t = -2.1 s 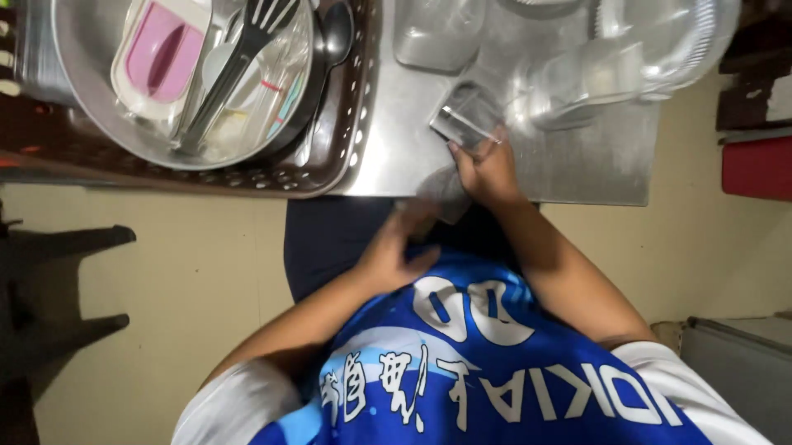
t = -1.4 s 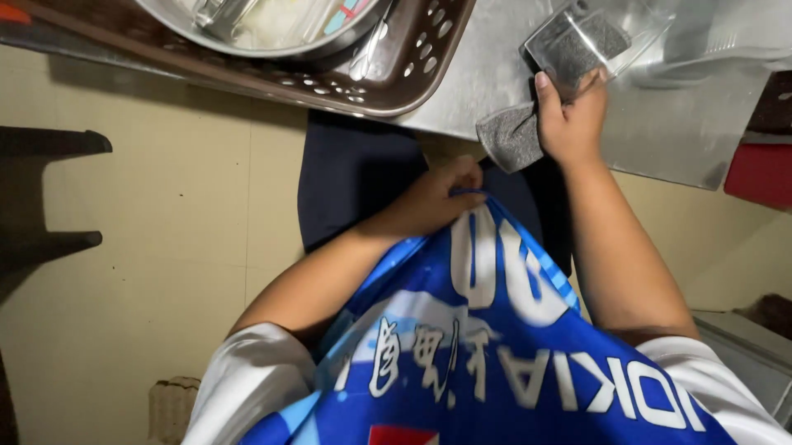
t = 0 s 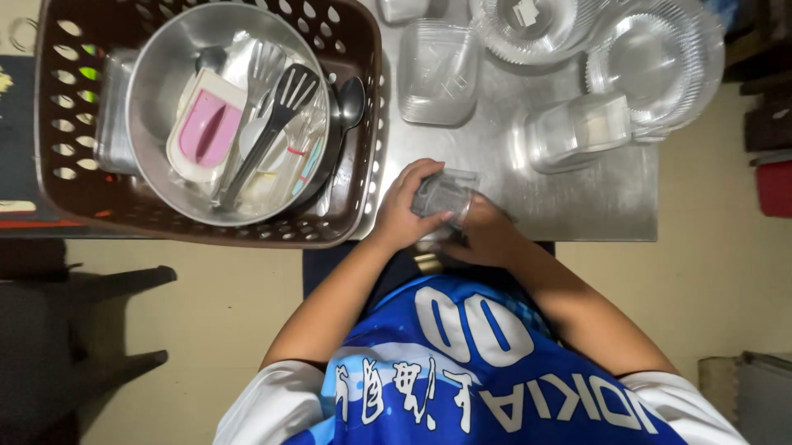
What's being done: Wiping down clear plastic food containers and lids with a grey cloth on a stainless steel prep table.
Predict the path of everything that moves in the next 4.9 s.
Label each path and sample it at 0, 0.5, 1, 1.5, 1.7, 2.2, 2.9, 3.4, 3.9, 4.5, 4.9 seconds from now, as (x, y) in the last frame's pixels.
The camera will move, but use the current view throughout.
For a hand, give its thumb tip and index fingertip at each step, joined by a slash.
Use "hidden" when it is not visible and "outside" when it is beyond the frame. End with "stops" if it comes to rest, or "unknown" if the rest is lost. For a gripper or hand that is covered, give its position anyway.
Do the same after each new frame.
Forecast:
grey cloth: (443, 210) (448, 220) (458, 263) (455, 224) (459, 226) (457, 242) (445, 213) (455, 211) (463, 224) (437, 208) (433, 203)
small clear square plastic cup: (447, 195) (448, 194) (456, 198) (448, 193) (446, 195) (454, 207) (454, 209) (453, 206) (462, 207) (445, 177) (444, 182)
left hand: (451, 214)/(440, 164) (451, 207)/(439, 163) (459, 220)/(439, 161) (447, 198)/(431, 154) (447, 211)/(425, 154) (455, 223)/(447, 176) (453, 213)/(445, 173) (452, 211)/(443, 171) (459, 214)/(450, 174) (456, 205)/(440, 162) (445, 209)/(445, 184)
right hand: (438, 249)/(431, 210) (440, 229)/(439, 211) (469, 221)/(444, 211) (445, 233)/(438, 216) (445, 222)/(439, 217) (448, 270)/(435, 237) (443, 273)/(434, 220) (438, 260)/(436, 220) (453, 250)/(448, 230) (432, 269)/(434, 215) (431, 212)/(448, 193)

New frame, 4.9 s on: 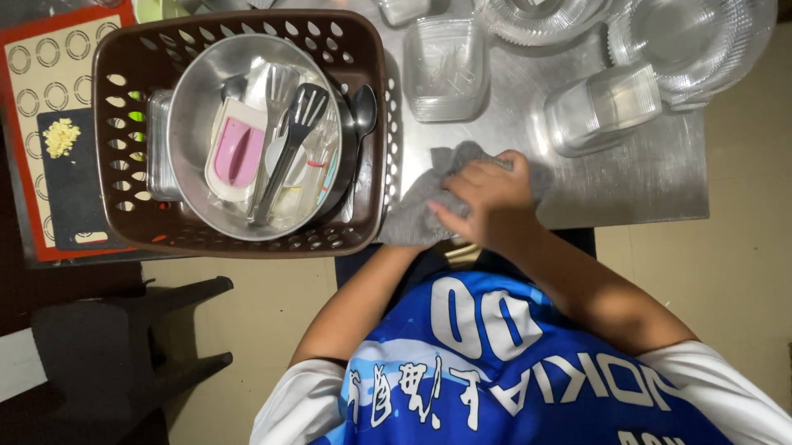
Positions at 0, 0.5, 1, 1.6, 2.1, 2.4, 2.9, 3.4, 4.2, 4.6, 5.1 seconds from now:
grey cloth: (436, 198) (453, 209) (467, 197) (476, 195) (464, 207) (474, 194) (471, 190) (472, 201) (467, 185) (479, 184) (465, 184)
small clear square plastic cup: (452, 175) (449, 182) hidden hidden hidden hidden hidden hidden hidden hidden (433, 170)
left hand: (460, 201)/(460, 176) (472, 205)/(437, 157) (467, 230)/(469, 197) (483, 217)/(483, 183) (474, 247)/(464, 224) (478, 244)/(479, 213) (481, 226)/(479, 192) (461, 209)/(474, 209) (454, 203)/(468, 184) (474, 218)/(481, 202) (461, 185)/(466, 165)
right hand: (434, 207)/(450, 186) (475, 212)/(495, 216) (484, 196)/(493, 154) (478, 230)/(484, 190) (446, 172)/(459, 169) (487, 150)/(472, 146) (488, 212)/(496, 170) (493, 226)/(497, 204) (480, 190)/(484, 157) (491, 192)/(492, 162) (457, 228)/(463, 188)

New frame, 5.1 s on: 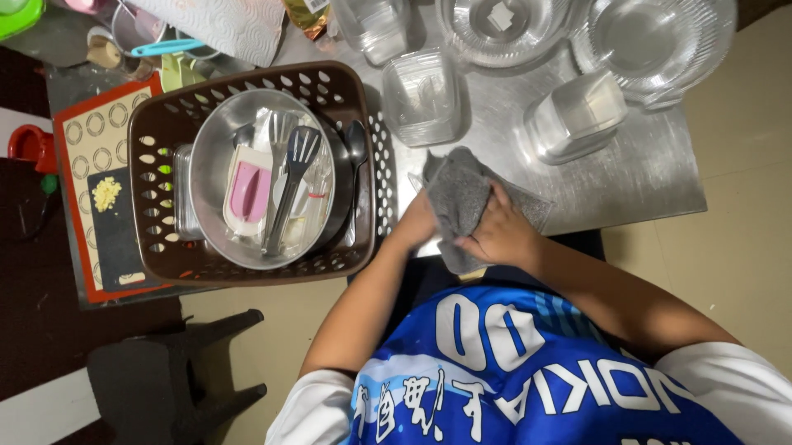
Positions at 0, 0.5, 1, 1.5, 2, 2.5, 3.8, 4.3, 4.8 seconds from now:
grey cloth: (459, 203) (464, 187) (465, 205) (455, 206) (441, 227) (458, 222) (450, 216) (456, 219) (446, 219)
small clear square plastic cup: (428, 193) (423, 196) (420, 206) (417, 215) hidden hidden outside (376, 5) (374, 20)
left hand: (456, 204)/(460, 185) (460, 206)/(459, 177) (468, 231)/(473, 212) (455, 209)/(457, 192) (479, 236)/(486, 213) (457, 218)/(466, 216) outside unknown
right hand: (456, 245)/(457, 207) (464, 178)/(470, 171) (462, 236)/(463, 191) (458, 244)/(465, 182) (451, 263)/(446, 195) (471, 211)/(466, 188) (464, 218)/(470, 200) stops

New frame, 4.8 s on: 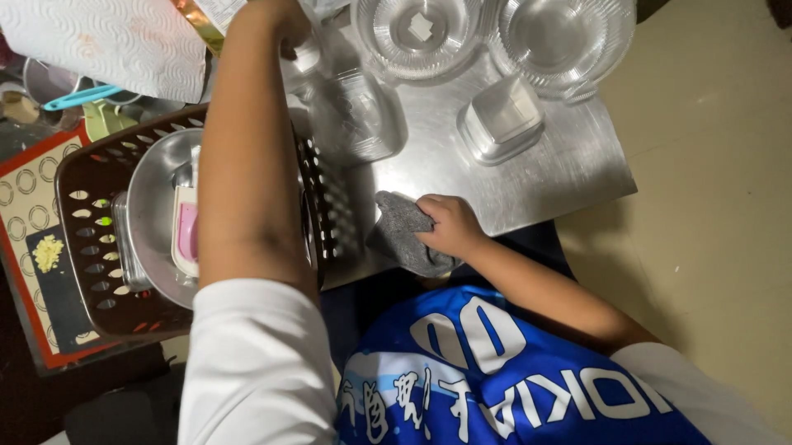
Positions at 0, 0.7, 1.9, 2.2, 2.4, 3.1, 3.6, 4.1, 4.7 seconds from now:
grey cloth: (403, 235) (423, 263) (425, 263) (427, 263) (430, 267) (385, 214) stops
small clear square plastic cup: (304, 44) (286, 66) (286, 66) (286, 66) (286, 66) hidden hidden hidden hidden
small clear square plastic cup: (506, 114) (506, 114) (515, 107) (513, 107) (509, 120) (500, 133) (496, 146) (492, 153) (495, 156)
left hand: (293, 33)/(289, 42) (527, 159)/(531, 75) (541, 141)/(549, 106) (538, 139)/(542, 105) (533, 152)/(528, 109) (530, 161)/(512, 120) (529, 167)/(485, 118) (528, 177)/(486, 121) (530, 179)/(513, 139)
right hand: (418, 232)/(420, 211) (416, 230)/(414, 204) (412, 225)/(413, 205) (411, 225)/(414, 208) (409, 231)/(414, 210) (411, 212)/(400, 188) stops

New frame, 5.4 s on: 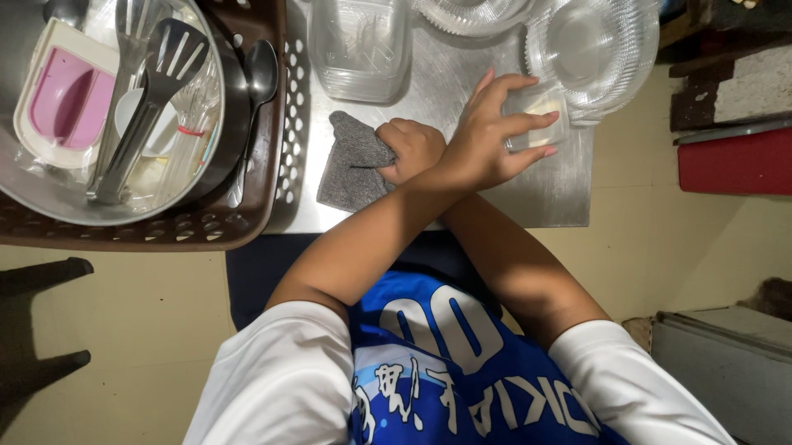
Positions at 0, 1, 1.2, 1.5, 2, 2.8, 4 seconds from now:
grey cloth: (354, 164) (437, 155) (420, 207) (393, 208) (400, 197) (404, 194) (381, 204)
small clear square plastic cup: (535, 117) (353, 178) (400, 194) (391, 203) (393, 191) (391, 193) (380, 185)
left hand: (548, 154)/(553, 119) (331, 202)/(308, 158) (369, 201)/(358, 167) (370, 185)/(376, 159) (394, 212)/(388, 167) (398, 216)/(384, 158) (357, 141)/(378, 137)
right hand: (377, 161)/(382, 139) (429, 160)/(420, 156) (416, 223)/(410, 205) (388, 241)/(379, 212) (384, 240)/(369, 200) (396, 214)/(394, 193) (369, 239)/(360, 205)

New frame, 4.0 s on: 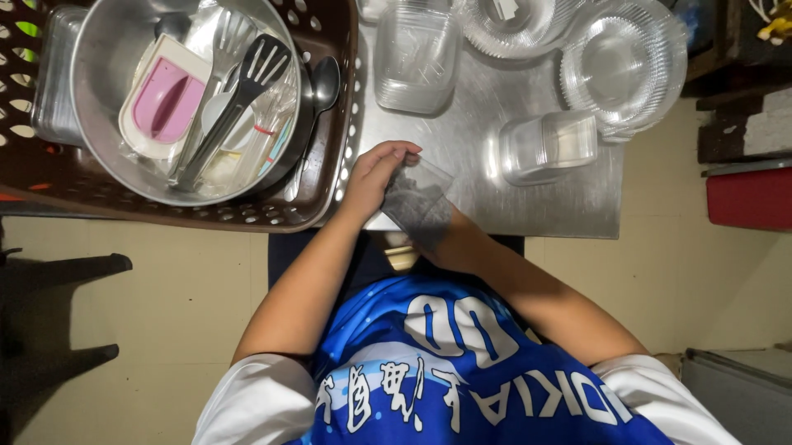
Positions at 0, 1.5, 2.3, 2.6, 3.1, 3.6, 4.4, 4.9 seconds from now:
grey cloth: (417, 208) (450, 198) (459, 198) (459, 202) (463, 199) (471, 203) (436, 208) (447, 208)
small clear square plastic cup: (417, 192) (423, 181) (436, 184) (444, 195) (438, 192) (436, 188) (445, 202) (442, 197)
left hand: (400, 152)/(418, 151) (410, 176)/(412, 152) (429, 190)/(424, 159) (448, 224)/(440, 167) (437, 210)/(420, 164) (441, 225)/(420, 163) (443, 240)/(463, 168) (444, 222)/(447, 165)
right hand: (405, 239)/(398, 207) (437, 225)/(431, 193) (442, 222)/(447, 190) (436, 231)/(440, 196) (431, 222)/(440, 194) (437, 217)/(451, 195) (422, 245)/(422, 196) (427, 235)/(430, 205)

